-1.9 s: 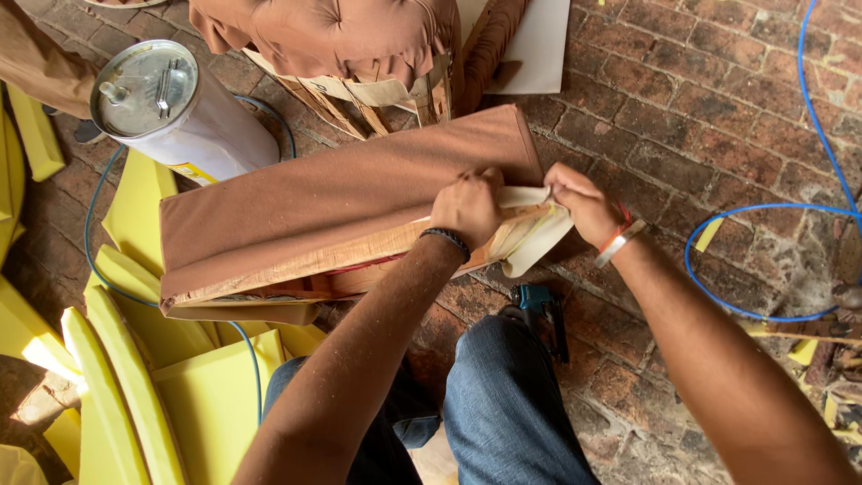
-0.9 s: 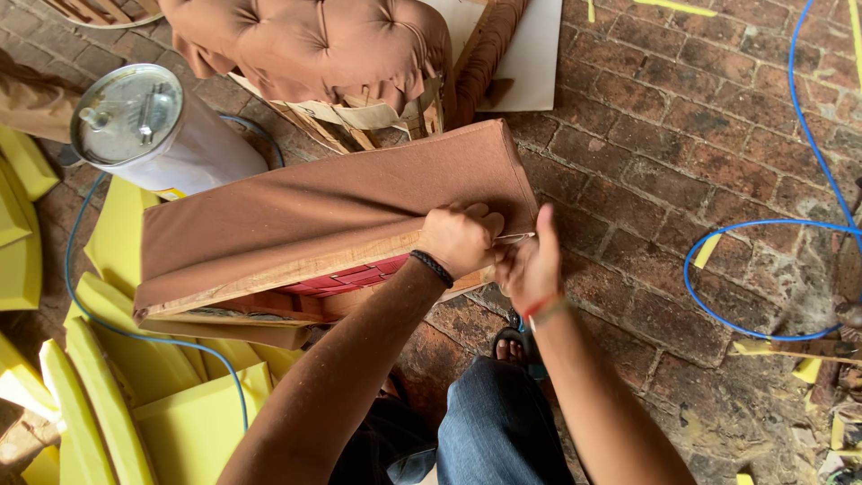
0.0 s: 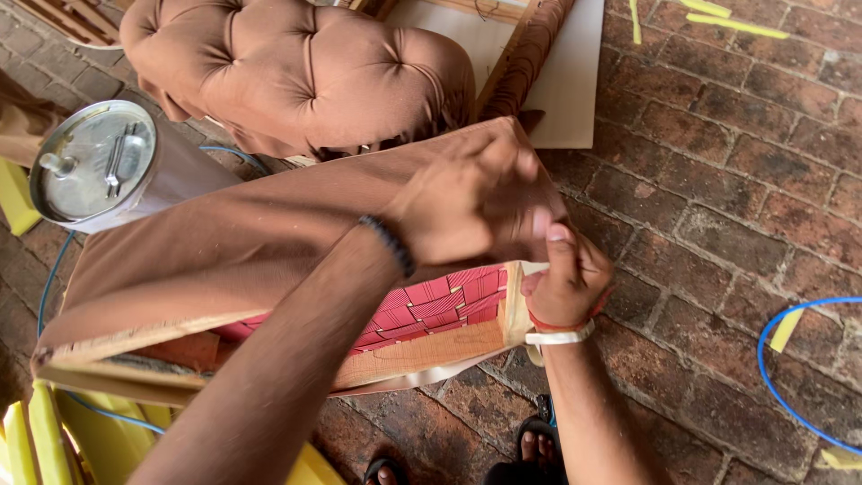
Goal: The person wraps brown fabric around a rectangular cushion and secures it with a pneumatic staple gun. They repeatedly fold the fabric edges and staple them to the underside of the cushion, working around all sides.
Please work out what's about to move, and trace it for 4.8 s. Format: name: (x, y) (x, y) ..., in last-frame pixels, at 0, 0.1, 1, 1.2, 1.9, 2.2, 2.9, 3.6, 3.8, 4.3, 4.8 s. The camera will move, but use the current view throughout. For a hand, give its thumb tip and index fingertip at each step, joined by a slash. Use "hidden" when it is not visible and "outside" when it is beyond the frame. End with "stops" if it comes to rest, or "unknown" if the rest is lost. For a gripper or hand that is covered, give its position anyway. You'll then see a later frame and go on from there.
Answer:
rectangular wooden-framed cushion covered in brown fabric: (317, 256) (315, 258) (315, 282) (313, 281) (322, 298) (323, 294) (323, 295) (349, 308) (361, 310) (388, 309) (393, 299)
blue pneumatic staple gun with air hose: (545, 408) (545, 408) (563, 420) (576, 406) (604, 272) (682, 359) (592, 345) (620, 250) (467, 111) (354, 54) (365, 39)
left hand: (550, 218)/(530, 174) (566, 206)/(568, 136) (561, 260)/(564, 193) (562, 258)/(565, 193) (575, 295)/(572, 226) (570, 290)/(575, 223) (532, 304)/(577, 228) (535, 339)/(528, 249) (327, 295)/(291, 235) (326, 310)/(285, 247) (326, 303)/(285, 246)
right hand: (561, 221)/(539, 245) (564, 224)/(537, 232) (533, 424)/(570, 405) (546, 399)/(558, 401) (564, 295)/(624, 276) (641, 371)/(666, 362) (570, 372)/(585, 350) (623, 281)/(633, 218) (477, 162)/(434, 85) (351, 95)/(312, 34) (414, 273)/(410, 221)

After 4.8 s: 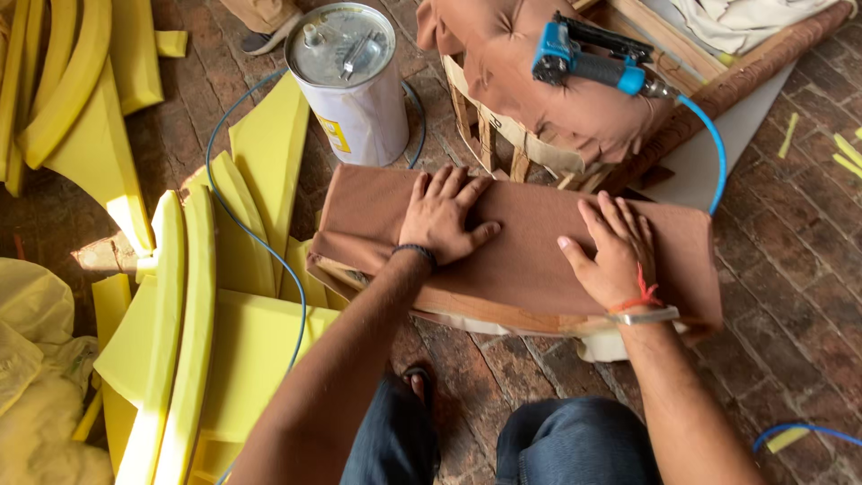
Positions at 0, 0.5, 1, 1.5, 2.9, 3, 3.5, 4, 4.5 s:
rectangular wooden-framed cushion covered in brown fabric: (519, 253) (508, 253) (505, 251) (505, 251) (517, 244) (522, 237) (613, 202) (618, 205) (619, 205)
left hand: (495, 229)/(482, 176) (399, 291)/(406, 261) outside/(370, 481) (385, 463)/(385, 460) (345, 219)/(325, 212) (347, 224)/(337, 217) (458, 248)/(427, 230) (464, 274)/(437, 263) (444, 263)/(447, 267)
right hand: (566, 240)/(583, 203) (634, 451)/(634, 436) outside outside (693, 286)/(675, 273) (714, 262)/(693, 253) (625, 223)/(655, 192) (489, 270)/(478, 250) (469, 271)/(471, 255)

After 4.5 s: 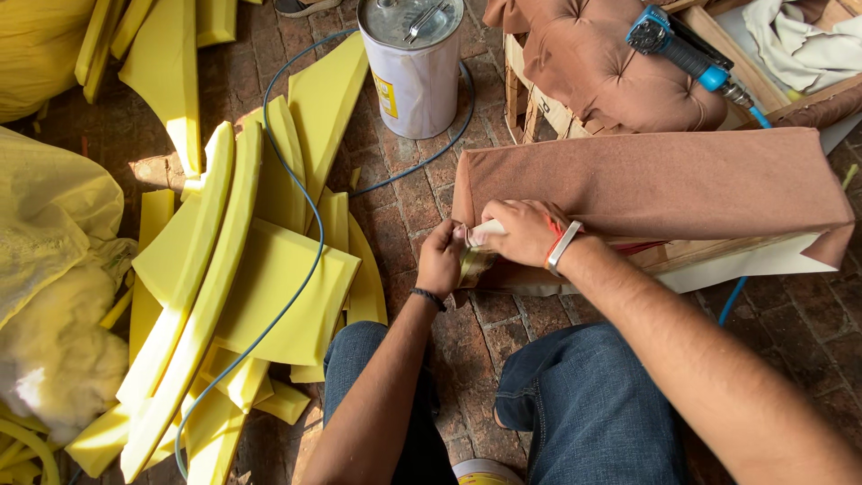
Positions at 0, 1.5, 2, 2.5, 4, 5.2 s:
rectangular wooden-framed cushion covered in brown fabric: (646, 199) (651, 197) (633, 206) (612, 194) (652, 200) (621, 193)
blue pneumatic staple gun with air hose: (676, 48) (676, 48) (676, 48) (648, 52) (531, 288) (667, 69)
left hand: (465, 229)/(467, 234) (497, 241)/(492, 185) (485, 257)/(495, 195) (486, 269)/(490, 208) (463, 255)/(503, 187) (581, 215)/(557, 154)
right hand: (488, 238)/(493, 224) (499, 240)/(499, 248) (644, 126)/(656, 100) (629, 93)/(665, 34) (521, 314)/(520, 269) (662, 102)/(653, 54)

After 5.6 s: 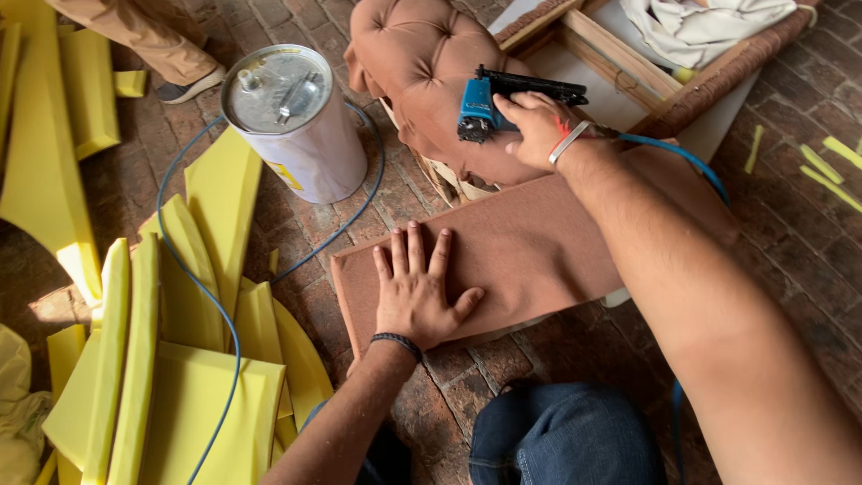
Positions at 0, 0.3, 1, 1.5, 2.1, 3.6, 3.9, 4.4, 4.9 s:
rectangular wooden-framed cushion covered in brown fabric: (519, 256) (530, 249) (526, 250) (525, 246) (522, 252) (518, 248) (524, 240) (533, 241) (517, 252)
blue pneumatic staple gun with air hose: (509, 105) (527, 111) (527, 111) (527, 111) (527, 111) (609, 354) (537, 378) (546, 380) (766, 356)
left hand: (480, 289)/(441, 227) (521, 326)/(491, 245) (538, 295)/(509, 264) (524, 320)/(515, 296) (553, 307)/(559, 245) (517, 272)/(547, 233) (517, 281)/(544, 235) (519, 292)/(543, 238) (505, 276)/(536, 231)
right hand: (506, 143)/(492, 90) (551, 325)/(545, 262) (540, 297)/(545, 270) (538, 297)/(543, 287) (549, 304)/(556, 309) (608, 328)/(593, 323) (539, 339)/(532, 363) (538, 344)/(530, 375) (689, 321)/(677, 293)

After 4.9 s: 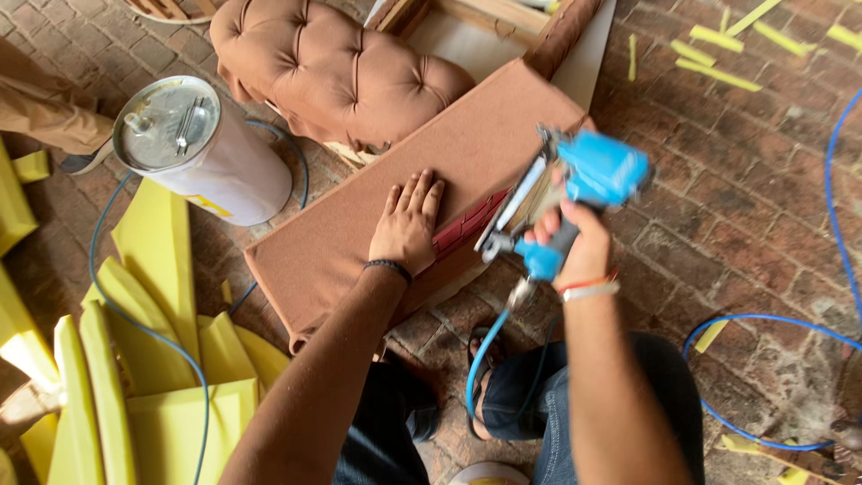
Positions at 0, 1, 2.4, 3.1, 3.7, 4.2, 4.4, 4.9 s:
rectangular wooden-framed cushion covered in brown fabric: (424, 202) (415, 216) (429, 226) (415, 224) (413, 215) (407, 217) (407, 213) (404, 210)
blue pneumatic staple gun with air hose: (572, 195) (385, 133) (385, 133) (385, 133) (356, 175) (379, 171) (456, 85) (597, 182)
left hand: (421, 227)/(435, 178) (471, 236)/(495, 169) (511, 112)/(501, 83) (529, 170)/(523, 128) (518, 166)/(526, 123) (511, 163)/(522, 119) (508, 163)/(519, 120) (499, 160)/(514, 119)
right hand: (569, 208)/(558, 189) (546, 161)/(530, 174) (563, 162)/(548, 155) (556, 149)/(523, 116) (376, 235)/(366, 200) (396, 198)/(360, 163) (449, 133)/(456, 108) (566, 204)/(566, 189)

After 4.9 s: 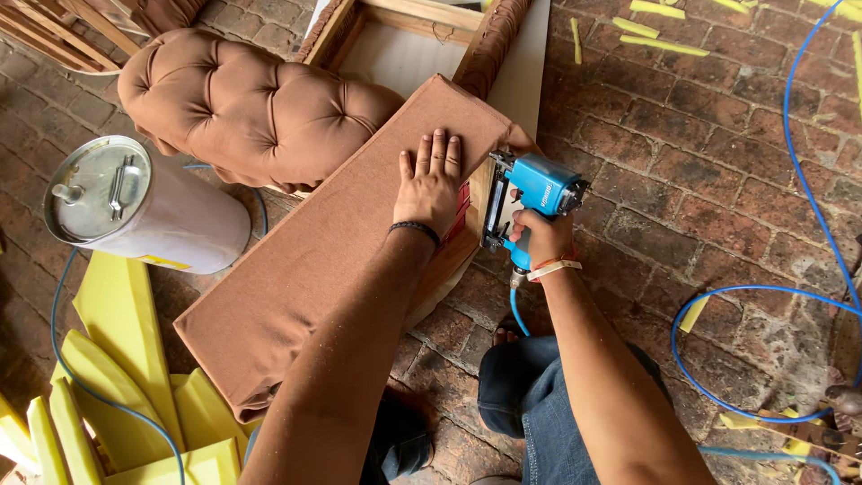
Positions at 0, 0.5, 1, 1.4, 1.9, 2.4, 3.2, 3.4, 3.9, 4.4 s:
rectangular wooden-framed cushion covered in brown fabric: (353, 245) (352, 245) (362, 238) (367, 234) (372, 231) (372, 236) (379, 231) stops
blue pneumatic staple gun with air hose: (531, 199) (528, 201) (509, 220) (481, 246) (468, 257) (369, 165) (381, 168) stops
left hand: (443, 178)/(451, 133) (440, 184)/(452, 136) (408, 214)/(435, 154) (334, 295)/(346, 234) (332, 325)/(318, 263) (324, 339)/(319, 321) (321, 310)/(321, 307) (293, 294)/(306, 300) (359, 329)/(345, 267) (353, 312)/(350, 257)
right hand: (517, 213)/(516, 198) (521, 217)/(517, 198) (502, 237)/(500, 221) (475, 260)/(486, 249) (463, 262)/(474, 244) (387, 189)/(367, 157) (351, 301)/(333, 296) (350, 310)/(332, 302) (354, 320)/(351, 324) (396, 271)/(408, 261)

